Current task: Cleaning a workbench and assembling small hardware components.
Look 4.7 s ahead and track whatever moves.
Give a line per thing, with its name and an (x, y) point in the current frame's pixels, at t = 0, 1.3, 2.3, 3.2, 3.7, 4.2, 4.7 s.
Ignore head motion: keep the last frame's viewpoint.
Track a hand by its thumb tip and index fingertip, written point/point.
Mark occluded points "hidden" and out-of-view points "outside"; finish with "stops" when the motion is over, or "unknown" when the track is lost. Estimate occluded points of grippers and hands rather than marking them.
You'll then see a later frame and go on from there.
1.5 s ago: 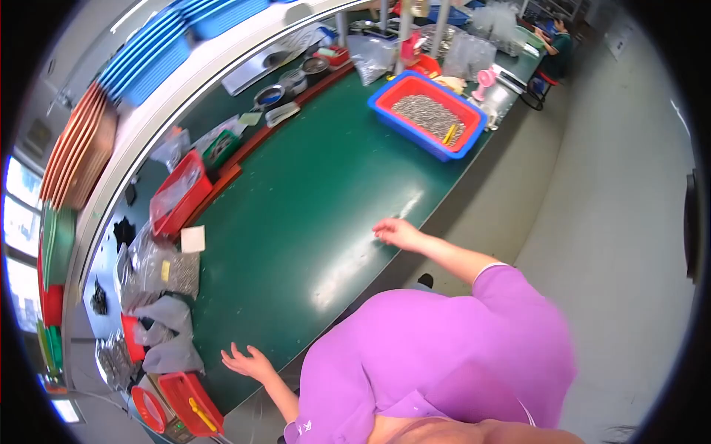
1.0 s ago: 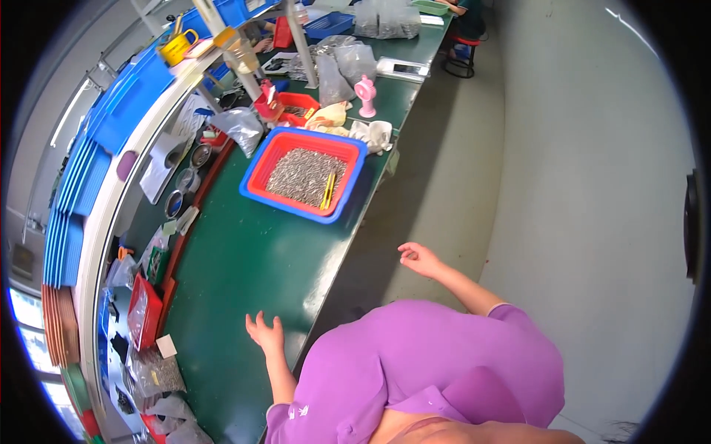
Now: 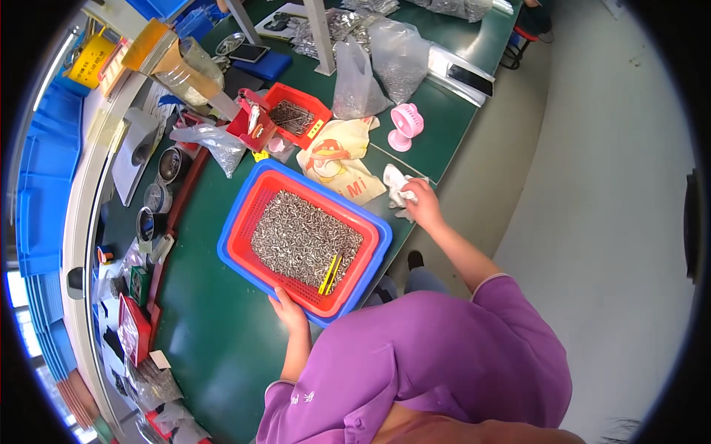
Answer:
nested blue and red baskets of metal parts: (304, 240) (313, 244) (359, 220) (361, 208) stops
white glove used as a rag: (399, 186) (377, 200) (415, 199) (282, 312) (374, 375) (312, 349) (263, 378)
left hand: (276, 288)/(275, 283) (270, 292)/(275, 290) (342, 265)/(343, 270) (377, 389)/(379, 386) (381, 394)/(380, 390) (314, 403)/(313, 399) (245, 382)/(236, 380)
right hand: (407, 200)/(406, 189) (356, 233)/(343, 210) (422, 162)/(427, 164) (295, 266)/(283, 261) (366, 328)/(361, 332) (335, 290)/(325, 287) (319, 296)/(304, 288)

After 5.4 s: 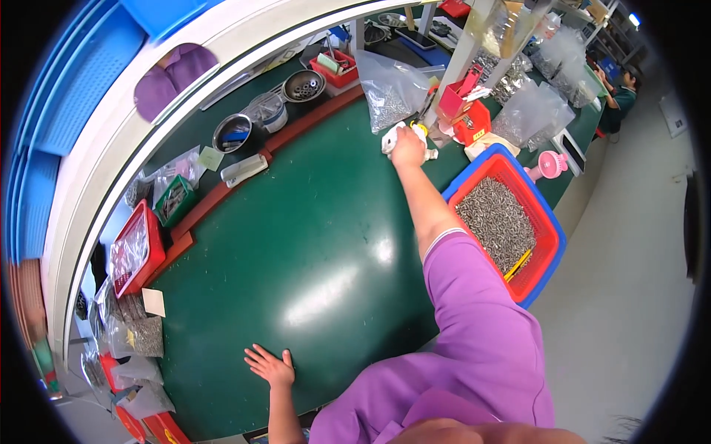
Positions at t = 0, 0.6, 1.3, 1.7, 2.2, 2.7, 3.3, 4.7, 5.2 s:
white glove used as a rag: (398, 140) (406, 149) (402, 137) (358, 128) (339, 169) (310, 145) (290, 173) (221, 222) (217, 233)
right hand: (402, 138)/(402, 127) (412, 148)/(414, 144) (406, 133)/(408, 130) (361, 127)/(359, 122) (345, 161)/(337, 155) (312, 145)/(310, 142) (287, 181)/(279, 177) (213, 226)/(207, 221) (214, 239)/(206, 236)

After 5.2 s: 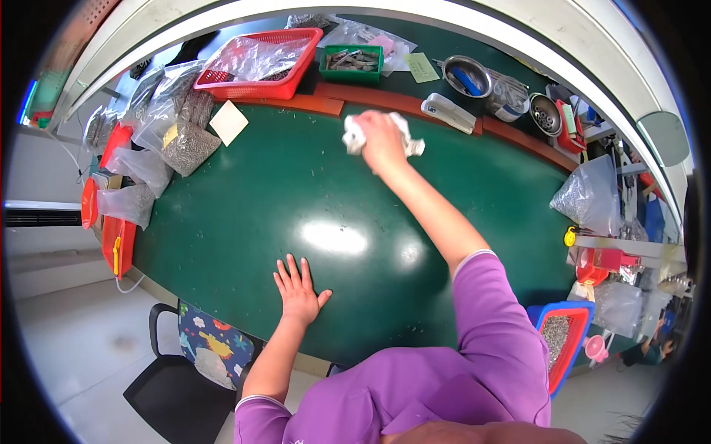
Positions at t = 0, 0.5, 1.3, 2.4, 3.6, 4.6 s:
white glove used as a rag: (371, 133) (361, 162) (447, 215) (455, 337) (429, 398) (434, 387)
right hand: (362, 135)/(357, 125) (364, 155)/(358, 150) (452, 208)/(450, 197) (448, 344)/(447, 341) (429, 399)/(440, 393) (434, 386)/(444, 381)

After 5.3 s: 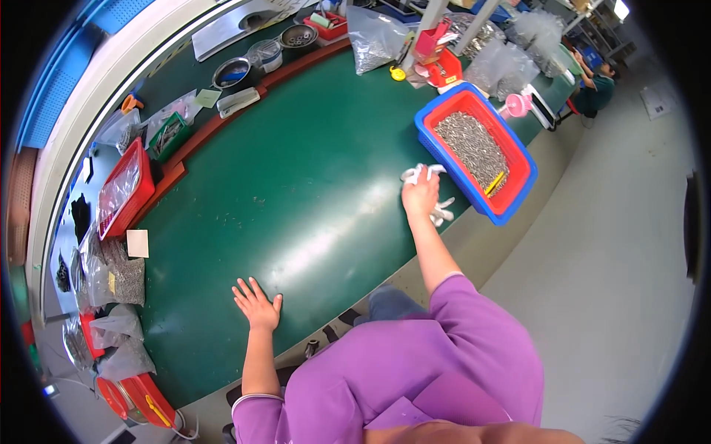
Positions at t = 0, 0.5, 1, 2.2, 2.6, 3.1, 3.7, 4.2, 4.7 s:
white glove used as a rag: (425, 186) (321, 171) (326, 104) (342, 339) (297, 328) (293, 313) (323, 262) (356, 283) (259, 355)
black office chair with dinosaur cushion: (237, 396) (237, 396) (237, 396) (237, 396) (237, 396) outside outside (295, 442) outside
left hand: (278, 297)/(248, 279) (281, 299)/(251, 282) (284, 302)/(252, 285) (371, 403)/(359, 400) (349, 424)/(358, 419) (326, 408)/(330, 398) (328, 406)/(335, 403) (308, 404)/(315, 397) (292, 414)/(294, 415)
right hand: (413, 180)/(425, 166) (320, 182)/(316, 170) (325, 102)/(322, 94) (357, 337)/(350, 339) (309, 325)/(295, 333) (307, 310)/(291, 317) (340, 257)/(321, 268) (380, 284)/(354, 292) (276, 355)/(261, 362)

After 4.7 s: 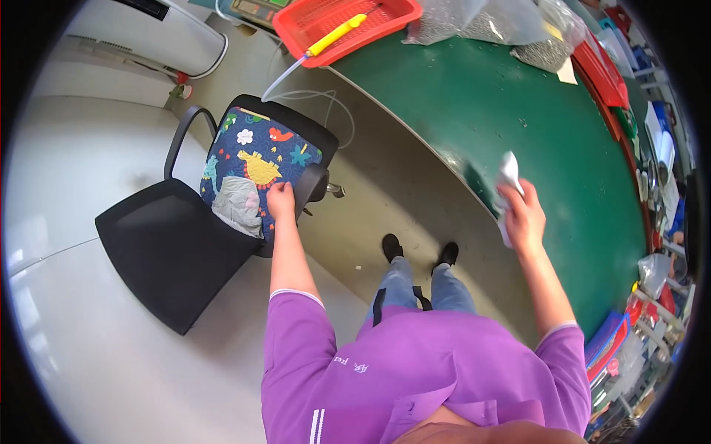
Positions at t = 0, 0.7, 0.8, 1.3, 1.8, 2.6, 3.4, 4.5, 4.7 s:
white glove used as a rag: (508, 183) (475, 142) (475, 142) (465, 140) (461, 135) (477, 142) (497, 153) (493, 154) (473, 141)
left hand: (290, 181)/(286, 183) (310, 144)/(305, 150) (308, 139)/(306, 145) (342, 135)/(329, 123) (396, 251)/(393, 243) (218, 201)/(225, 198) (230, 168)/(232, 164) (326, 139)/(331, 130) (265, 219)/(269, 221)
right hand: (516, 207)/(504, 188) (480, 162)/(469, 145) (481, 163)/(470, 146) (470, 158)/(460, 143) (464, 148)/(457, 136) (481, 160)/(474, 144) (492, 166)/(495, 155) (491, 167)/(491, 154) (475, 155)/(468, 141)

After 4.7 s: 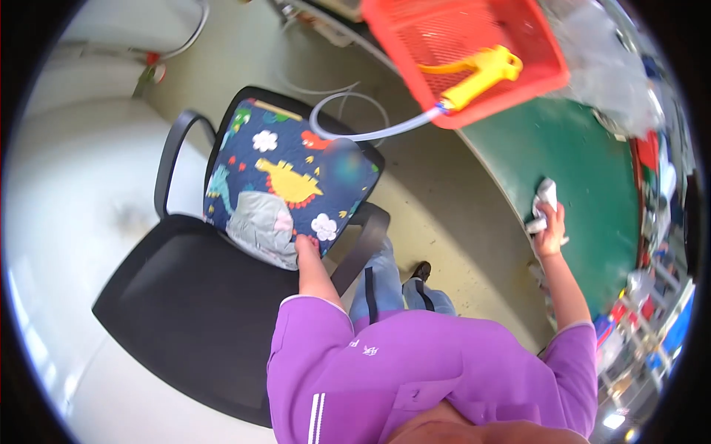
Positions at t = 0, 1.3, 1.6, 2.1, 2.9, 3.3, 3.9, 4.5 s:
white glove used as a rag: (543, 205) (597, 292) (617, 257) (592, 251) (554, 192) (586, 220) (563, 299) (539, 115)
left hand: (303, 230)/(306, 232) (527, 180)/(530, 165) (523, 181)/(524, 163) (527, 179)/(532, 163) (521, 139)/(525, 124) (520, 136)/(525, 124) (525, 146)/(529, 134) (516, 149)/(523, 134)
right hand: (541, 218)/(540, 205) (595, 289)/(599, 289) (615, 254)/(620, 251) (589, 259)/(590, 251) (544, 205)/(546, 195) (575, 226)/(577, 223) (553, 308)/(565, 301) (535, 133)/(536, 123)

